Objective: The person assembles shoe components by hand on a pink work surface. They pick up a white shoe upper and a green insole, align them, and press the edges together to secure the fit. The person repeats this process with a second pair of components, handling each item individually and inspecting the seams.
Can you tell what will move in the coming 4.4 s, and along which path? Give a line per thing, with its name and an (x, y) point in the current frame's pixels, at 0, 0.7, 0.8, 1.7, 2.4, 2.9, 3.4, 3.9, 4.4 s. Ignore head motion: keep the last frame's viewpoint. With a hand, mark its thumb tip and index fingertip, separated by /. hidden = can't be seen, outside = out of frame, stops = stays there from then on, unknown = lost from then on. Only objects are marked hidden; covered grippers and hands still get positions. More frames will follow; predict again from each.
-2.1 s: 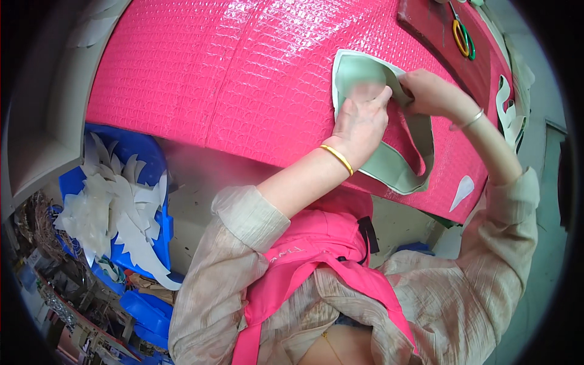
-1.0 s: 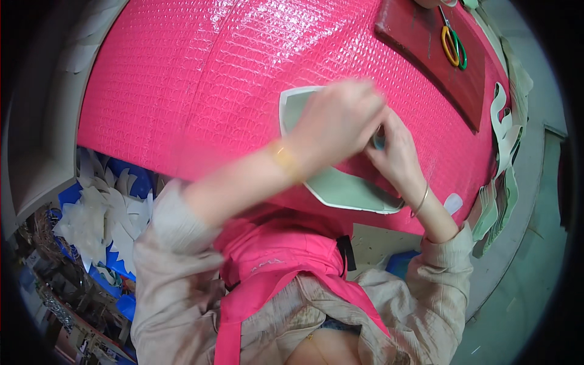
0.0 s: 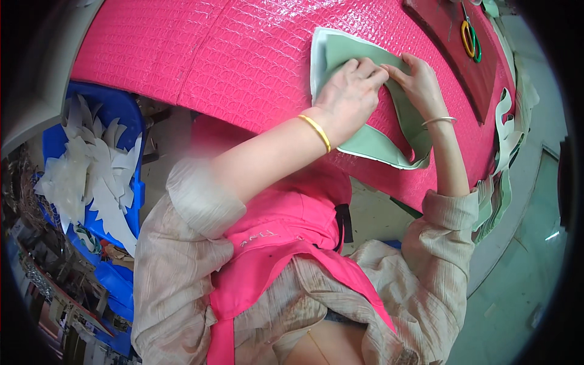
mint green shoe upper: (356, 53) (361, 56) (363, 54) (383, 114) (361, 85) (366, 72) (344, 83) (378, 56) (308, 50)
left hand: (367, 95)/(378, 75) (375, 101)/(387, 83) (378, 104)/(390, 86) (364, 111)/(385, 100) (344, 78)/(362, 56) (353, 111)/(342, 94) (307, 138)/(321, 117) (308, 120)/(323, 105) (285, 42)/(263, 48)
right hand: (384, 66)/(398, 66) (400, 88)/(402, 63) (406, 87)/(407, 61) (384, 157)/(375, 127) (376, 91)/(369, 62) (393, 73)/(387, 45) (345, 147)/(345, 110) (396, 74)/(394, 46) (332, 88)/(326, 45)

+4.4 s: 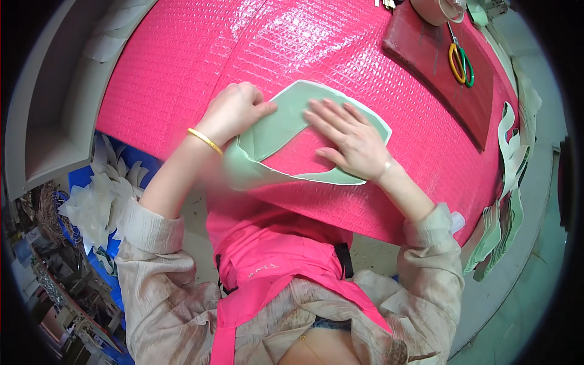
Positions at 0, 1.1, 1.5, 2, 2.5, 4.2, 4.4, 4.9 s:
mint green shoe upper: (292, 114) (298, 99) (353, 79) (331, 86) (393, 152) hidden hidden hidden
white and mint shoe upper with blue lining: hidden hidden hidden hidden hidden (507, 154) (534, 145) (399, 182)
left hand: (272, 108)/(255, 114) (289, 55)/(305, 62) (348, 37)/(338, 57) (342, 43)/(344, 57) (384, 179)/(363, 180) (371, 228)/(390, 199) (378, 226)/(398, 190) (346, 144)/(361, 149)
right hand: (316, 148)/(307, 108) (317, 133)/(325, 138) (332, 147)/(339, 161) (338, 238)/(354, 209) (415, 144)/(403, 137) (518, 154)/(518, 161) (538, 145)/(537, 137) (518, 140)/(520, 133)

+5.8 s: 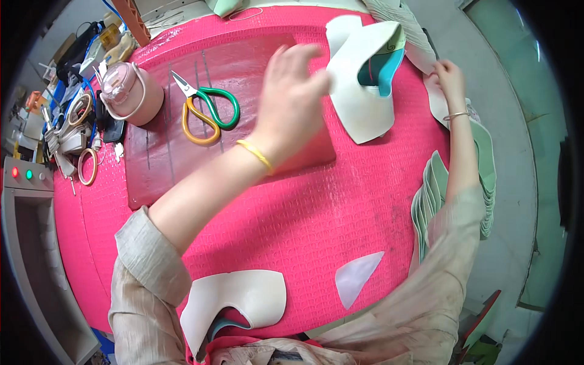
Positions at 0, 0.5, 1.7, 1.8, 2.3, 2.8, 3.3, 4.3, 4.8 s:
white and mint shoe upper with blue lining: (233, 294) (233, 294) (239, 293) (232, 306) (183, 315) (184, 349) (174, 351) (164, 352) (162, 349)
white shoe upper with blue lining: (363, 87) (356, 82) (277, 103) stops
white shoe upper with blue lining: (438, 99) (435, 100) (368, 80) stops
white half-moon toe stiffener: (356, 276) (356, 276) (356, 276) (356, 276) (356, 276) outside (163, 325) (156, 317) (152, 320)
left hand: (321, 99)/(332, 95) (352, 145)/(378, 122) (241, 304)/(231, 254) (240, 309)/(242, 253) (163, 311)/(166, 293) (180, 346)/(186, 332) (158, 334)/(150, 326) (154, 326)/(141, 316) (162, 343)/(155, 331)
right hand: (430, 63)/(427, 67) (437, 78)/(441, 82) (295, 306)/(301, 293) (277, 316)/(278, 300) (367, 246)/(369, 235) (240, 356)/(243, 349) (153, 318)/(157, 320) (152, 308)/(163, 304) (182, 339)/(164, 323)

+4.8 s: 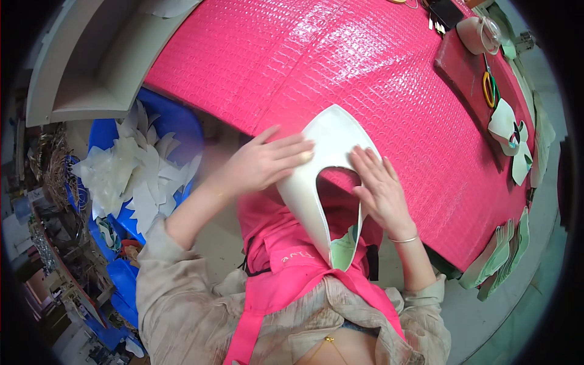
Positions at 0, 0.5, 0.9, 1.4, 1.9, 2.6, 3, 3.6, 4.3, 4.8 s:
white and mint shoe upper with blue lining: (315, 178) (324, 125) (303, 52) (303, 52) (303, 52) (427, 76) (439, 45) (422, 19) (436, 94) (427, 50)
white half-moon toe stiffener: (334, 137) (351, 58) (345, 23) (345, 23) (345, 23) hidden hidden hidden hidden hidden
long white heel stiffener: hidden hidden (165, 5) outside outside (502, 118) (496, 87) (495, 66) (485, 55) (466, 90)
left hand: (295, 171)/(317, 151) (211, 75)/(216, 61) (196, 7)/(189, 1) outside (263, 18)/outside (425, 144)/(429, 127) (445, 82)/(476, 112) (483, 57)/(475, 78) unknown
right hand: (351, 186)/(352, 152) (400, 99)/(390, 77) (409, 80)/(404, 65) outside/(197, 10) outside/(216, 11) (504, 135)/(505, 107) (494, 114)/(510, 78) (468, 94)/(519, 72) (437, 90)/(482, 77) (479, 96)/(480, 87)

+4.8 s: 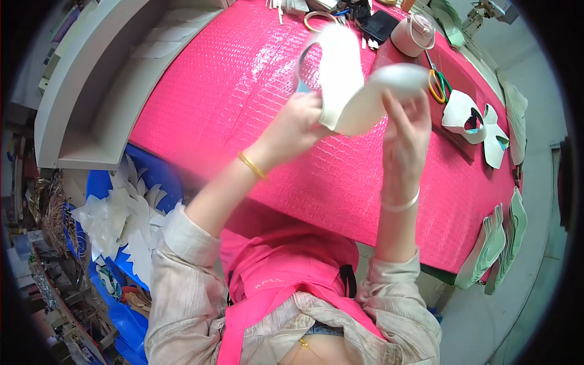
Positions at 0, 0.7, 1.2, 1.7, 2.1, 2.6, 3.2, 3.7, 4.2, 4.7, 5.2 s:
white and mint shoe upper with blue lining: (338, 73) (315, 99) (309, 117) (332, 102) (321, 116) (323, 96) (335, 95) (338, 118) (314, 141) (331, 127) (314, 120)
long white heel stiffener: (374, 96) (316, 143) (306, 151) (339, 128) (311, 117) (318, 115) (350, 122) (378, 146) (343, 163) (358, 152) (334, 137)
left hand: (330, 131)/(340, 121) (303, 179)/(310, 166) (309, 153)/(302, 111) (315, 165)/(315, 160) (288, 91)/(306, 100) (272, 78)/(301, 94) (352, 169)/(341, 160) (300, 168)/(301, 156) (318, 197)/(307, 197) (330, 197)/(320, 181) (326, 177)/(332, 167)
right hand: (384, 95)/(387, 87) (317, 104)/(320, 99) (317, 88)/(342, 66) (362, 76)/(352, 82) (326, 117)/(325, 110) (322, 136)/(310, 135) (393, 113)/(355, 118) (413, 131)/(367, 119) (400, 142)/(359, 163) (396, 144)/(364, 131) (382, 108)/(341, 117)

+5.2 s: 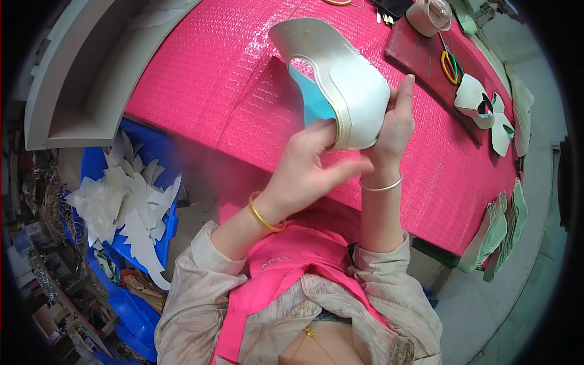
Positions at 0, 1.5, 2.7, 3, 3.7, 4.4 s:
white and mint shoe upper with blue lining: (338, 82) (315, 32) (417, 104) (386, 43) (371, 85) (310, 103)
left hand: (353, 142)/(358, 132) outside (350, 18)/(382, 35) (389, 113)/(398, 94) (340, 124)/(368, 113) (315, 191)/(311, 167)
right hand: (409, 76)/(367, 80) (400, 47)/(427, 36) (470, 14)/(444, 9) (453, 24)/(430, 35) (394, 18)/(394, 36) (351, 124)/(332, 97)

